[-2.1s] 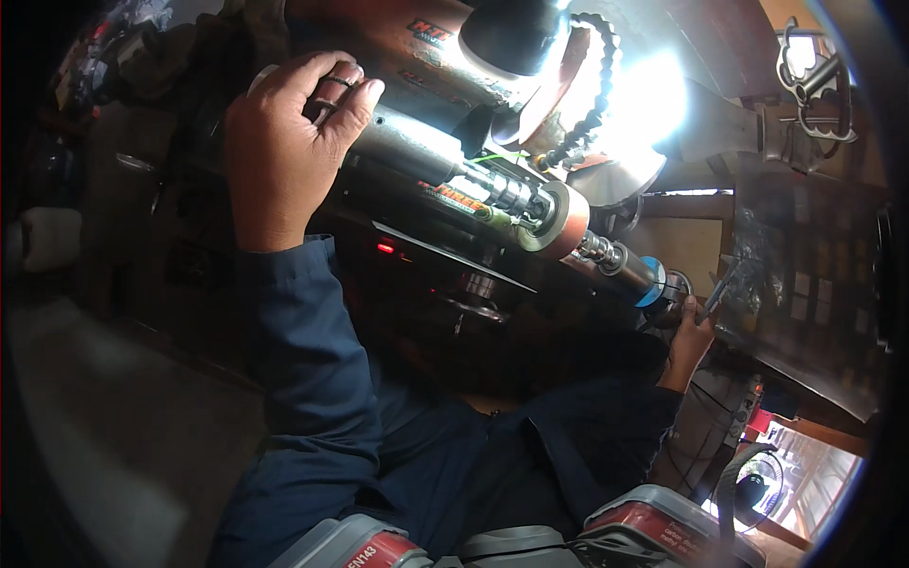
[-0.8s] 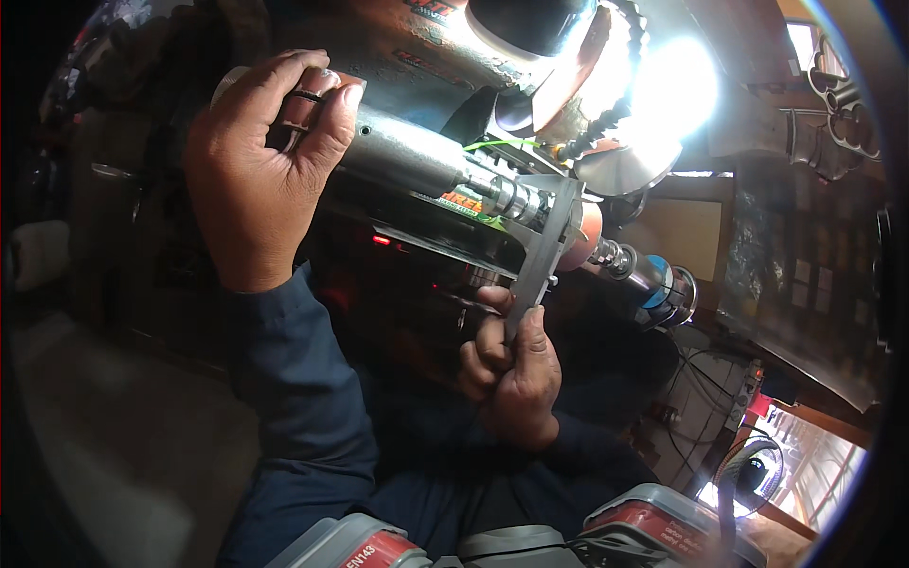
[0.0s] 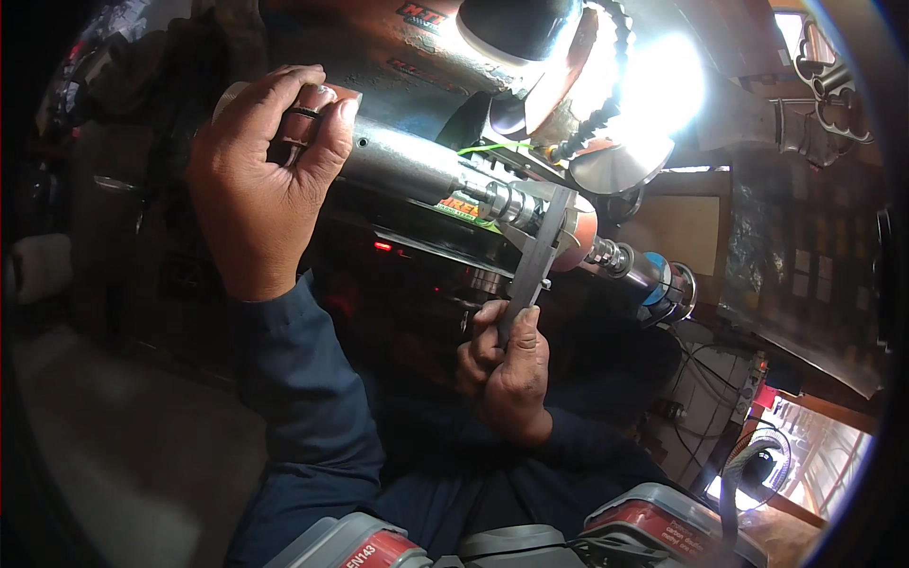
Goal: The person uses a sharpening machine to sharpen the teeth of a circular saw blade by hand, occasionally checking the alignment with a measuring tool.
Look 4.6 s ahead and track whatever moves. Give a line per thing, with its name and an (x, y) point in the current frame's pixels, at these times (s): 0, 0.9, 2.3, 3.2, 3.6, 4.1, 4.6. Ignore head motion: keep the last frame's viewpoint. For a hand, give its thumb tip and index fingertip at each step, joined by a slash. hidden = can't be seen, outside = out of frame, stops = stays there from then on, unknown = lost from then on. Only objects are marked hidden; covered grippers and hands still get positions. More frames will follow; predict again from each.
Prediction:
steel vernier caliper: (538, 257) (542, 259) (572, 318) (644, 381) hidden hidden hidden
left hand: (347, 100)/(327, 71) (345, 105)/(322, 74) (306, 92)/(295, 67) (218, 43)/(203, 37) (246, 43)/(239, 44) (310, 43)/(302, 36) (287, 44)/(283, 42)
right hand: (541, 308)/(482, 318) (544, 304)/(487, 319) (587, 367)/(544, 362) (643, 380)/(645, 380) (668, 362)/(669, 358) (501, 282)/(450, 287) (508, 297)/(459, 294)

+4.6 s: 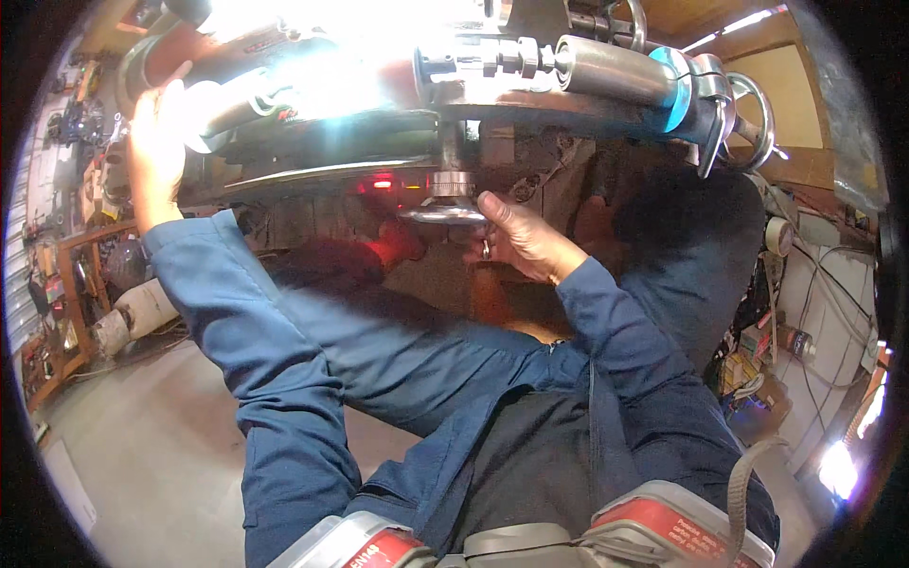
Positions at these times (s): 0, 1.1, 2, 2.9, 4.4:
spoked chrome spindle handwheel: (747, 122) (747, 122) (747, 122) (733, 93) (733, 96)
steel camshaft with reddish disc: (405, 77) (405, 77) (405, 77) (412, 51) (453, 50)
left hand: (174, 92)/(181, 89) (178, 86)/(183, 89) (189, 72)/(183, 63) (198, 50)/(193, 57) (192, 64)/(186, 63)
right hand: (489, 194)/(457, 208) (442, 215)/(492, 208) (784, 116)/(785, 100) (745, 67)/(737, 46) (705, 39)/(698, 48)

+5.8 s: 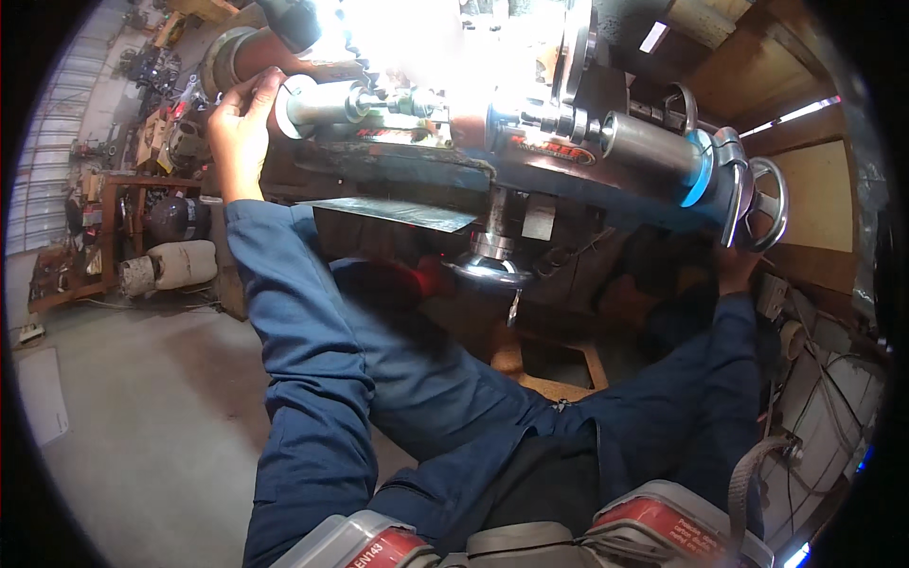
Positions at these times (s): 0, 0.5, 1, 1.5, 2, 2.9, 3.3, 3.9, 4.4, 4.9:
steel camshaft with reddish disc: (470, 119) (455, 123) (439, 125) (447, 122) (456, 116) (457, 119) (466, 119) (501, 124) (501, 122) (560, 107)
right hand: (726, 222)/(733, 209) (709, 230)/(719, 217) (727, 227)/(740, 208) (766, 216)/(780, 209) (776, 179)/(782, 171) (737, 224)/(768, 219) (777, 185)/(788, 167) (758, 126)/(753, 138) (778, 204)/(788, 184) (769, 151)/(763, 155)

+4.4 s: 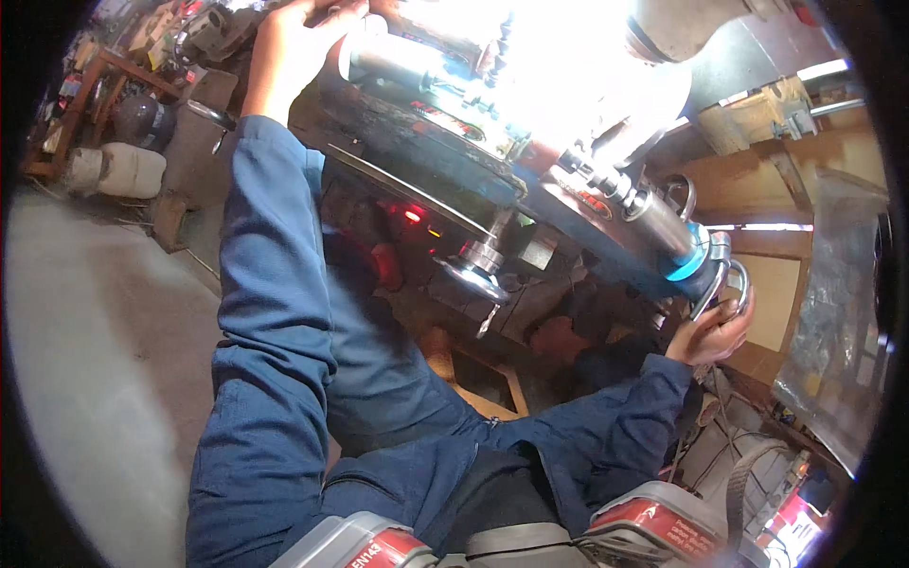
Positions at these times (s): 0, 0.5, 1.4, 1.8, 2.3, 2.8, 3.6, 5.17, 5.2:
steel camshaft with reddish disc: (541, 151) (593, 160) (601, 147) (619, 156) (634, 166) (613, 155) (643, 167) (511, 146) (511, 143)
left hand: (363, 6)/outside (370, 5)/(358, 1) (364, 2)/(346, 1) (360, 5)/(343, 4) (366, 3)/(350, 2) (372, 0)/(358, 1) (363, 3)/(335, 9) stops
right hand: (740, 299)/(750, 286) (739, 255)/(732, 256) (744, 300)/(757, 292) (743, 252)/(732, 250) (747, 261)/(741, 263) (723, 318)/(753, 311) (735, 249)/(723, 255) (737, 258)/(732, 250) (737, 262)/(735, 254)

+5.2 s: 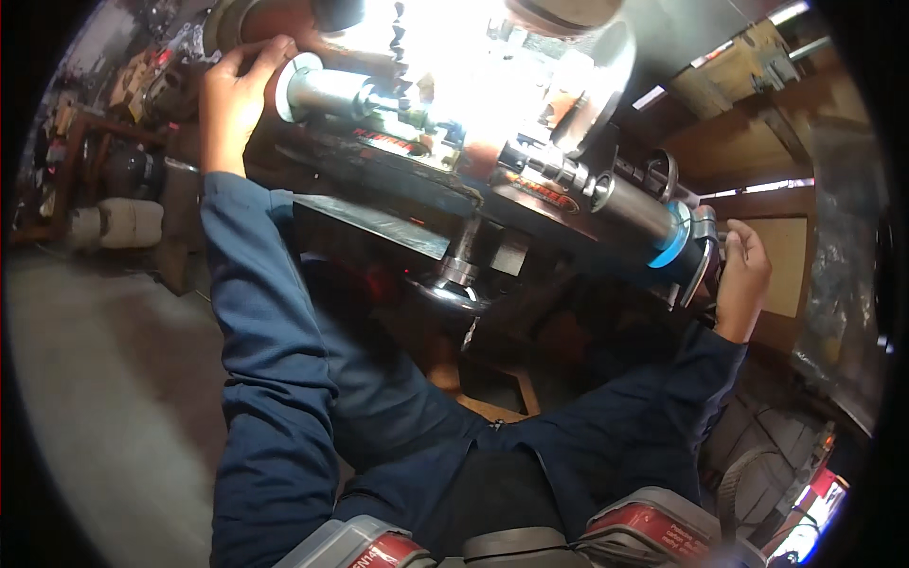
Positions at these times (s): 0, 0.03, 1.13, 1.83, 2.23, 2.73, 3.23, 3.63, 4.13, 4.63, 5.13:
steel camshaft with reddish disc: (481, 148) (480, 145) (455, 141) (461, 134) stops
right hand: (735, 232)/(730, 224) (736, 237)/(734, 229) (741, 241)/(739, 231) (741, 258)/(741, 243) (717, 286)/(745, 293) (729, 294)/(747, 286) (739, 285)/(751, 272) (743, 255)/(746, 240) (740, 280)/(750, 267) (732, 287)/(747, 284) (745, 265)/(747, 249)

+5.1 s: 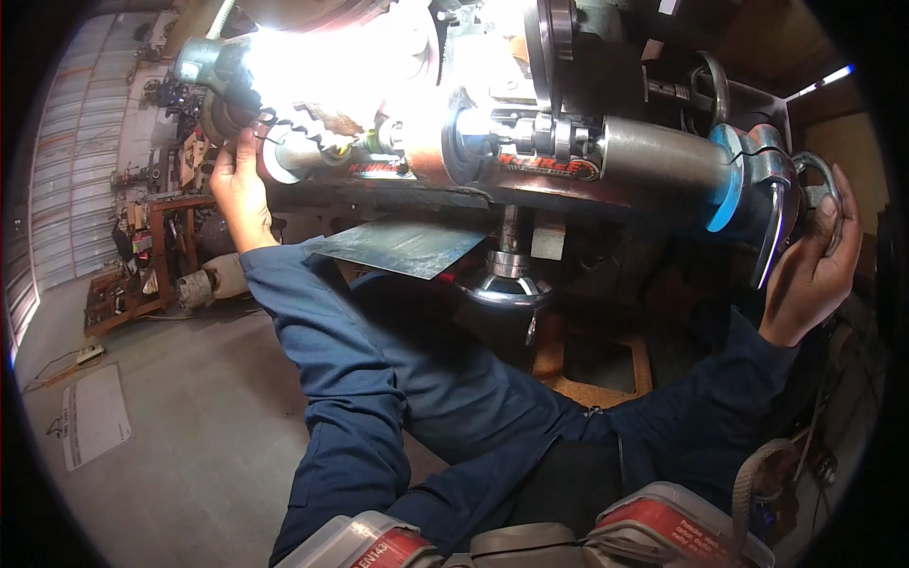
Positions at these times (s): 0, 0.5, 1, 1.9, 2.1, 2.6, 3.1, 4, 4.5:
steel camshaft with reddish disc: (440, 138) (440, 140) (442, 141) (437, 139) (437, 138) (439, 136) (439, 135) (441, 133) (474, 120)
right hand: (833, 197)/(833, 169) (822, 169)/(820, 145) (815, 148)/(811, 139) (831, 227)/(840, 199) (825, 241)/(838, 219) (810, 257)/(842, 239) (803, 241)/(833, 239) (787, 255)/(819, 246) (818, 114)/(827, 102)

